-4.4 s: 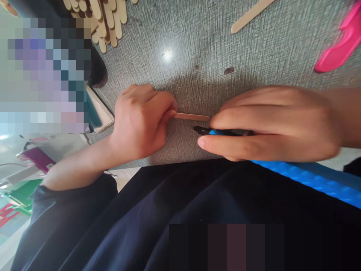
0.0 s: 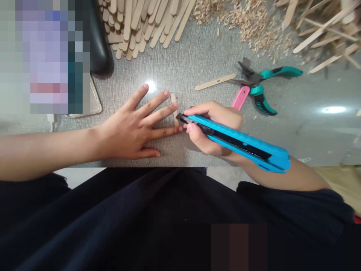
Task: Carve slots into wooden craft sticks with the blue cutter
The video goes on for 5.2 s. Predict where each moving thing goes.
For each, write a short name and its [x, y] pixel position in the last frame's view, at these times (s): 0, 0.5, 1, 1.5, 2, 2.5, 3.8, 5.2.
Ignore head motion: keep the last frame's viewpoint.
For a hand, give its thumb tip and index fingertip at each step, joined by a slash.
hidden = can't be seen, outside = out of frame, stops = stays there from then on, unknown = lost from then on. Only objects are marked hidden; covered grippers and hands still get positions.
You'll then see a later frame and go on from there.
blue utility cutter: [234, 141] [233, 143] [226, 150] [226, 153] [246, 149] [280, 147] outside [273, 119]
wooden craft stick: [175, 111] [176, 111] [176, 111] [176, 112] [200, 97] [219, 72] [220, 61] [227, 52]
left hand: [168, 157]/[179, 121] [162, 157]/[180, 129] [164, 157]/[180, 131] [160, 158]/[181, 130] [166, 137]/[147, 128] [222, 91]/[197, 114] [216, 74]/[203, 98] [231, 63]/[214, 88]
right hand: [186, 125]/[182, 121] [187, 126]/[182, 121] [184, 128]/[177, 124] [181, 126]/[172, 123] [200, 132]/[208, 112] [238, 119]/[251, 96] [357, 20]/outside [214, 107]/[225, 86]

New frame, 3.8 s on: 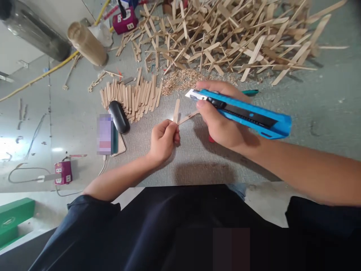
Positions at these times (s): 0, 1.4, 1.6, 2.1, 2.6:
blue utility cutter: [240, 113] [222, 137] [220, 135] [219, 139] [219, 143]
left hand: [177, 120]/[176, 133] [178, 116]/[183, 126] stops
right hand: [198, 100]/[194, 88] [185, 137]/[185, 124] [187, 133]/[185, 123] [188, 139]/[185, 130] [183, 139]/[184, 132]

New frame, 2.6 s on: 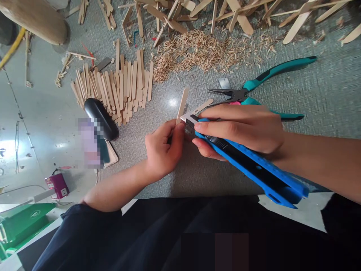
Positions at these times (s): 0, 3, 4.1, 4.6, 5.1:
blue utility cutter: [246, 159] hidden hidden hidden [248, 170]
left hand: [185, 121]/[188, 129] [186, 122]/[188, 134] [186, 125]/[190, 133] [191, 127]/[192, 135] [189, 129]/[190, 137]

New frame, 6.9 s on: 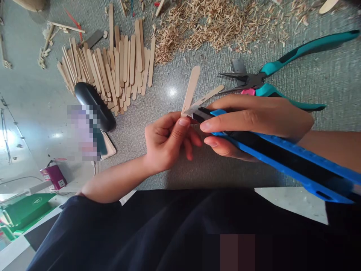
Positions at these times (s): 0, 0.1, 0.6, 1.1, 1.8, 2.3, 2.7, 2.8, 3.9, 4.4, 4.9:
blue utility cutter: [274, 156] [274, 155] [276, 148] [274, 152] [271, 157] [274, 157] [276, 158] [277, 158] [264, 154] [270, 153] [275, 153]
left hand: [193, 117]/[194, 126] [194, 116]/[194, 123] [195, 117]/[197, 122] [198, 118]/[192, 126] [194, 118]/[186, 122] [199, 118]/[188, 126] [201, 120]/[187, 128] [202, 118]/[185, 125] [197, 112]/[185, 119] [201, 116]/[184, 127] [202, 114]/[188, 122]
right hand: [206, 136]/[194, 131] [205, 135]/[194, 131] [205, 130]/[199, 123] unknown

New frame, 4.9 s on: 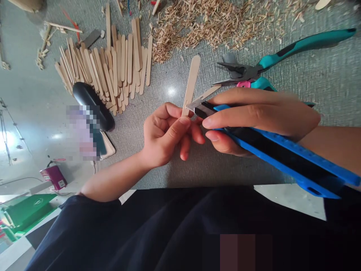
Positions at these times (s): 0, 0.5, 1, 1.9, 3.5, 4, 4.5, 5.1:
blue utility cutter: [272, 149] [269, 140] [269, 127] [266, 132] hidden hidden [280, 156] [279, 138]
wooden craft stick: [190, 90] [186, 87] [194, 95] [191, 95] [191, 97] [192, 101] [193, 95] [187, 91]
left hand: [199, 112]/[186, 120] [189, 108]/[184, 116] [194, 110]/[187, 120] [192, 111]/[184, 120] [194, 118]/[186, 127] [199, 119]/[185, 131] [195, 115]/[187, 123] [189, 107]/[184, 118]
right hand: [203, 130]/[193, 128] [202, 122]/[197, 118] [205, 112]/[200, 109] [204, 114]/[203, 115] unknown

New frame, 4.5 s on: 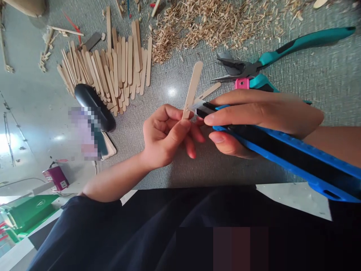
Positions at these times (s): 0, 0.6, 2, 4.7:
blue utility cutter: [279, 154] [277, 135] [271, 148] [275, 165]
wooden craft stick: [191, 94] [186, 91] [188, 94] [189, 106]
left hand: [194, 114]/[186, 122] [188, 106]/[184, 117] [193, 109]/[184, 120] [194, 125]/[185, 134]
right hand: [204, 129]/[197, 124] [207, 122]/[199, 124] [199, 129]/[196, 128] [199, 134]/[197, 132]

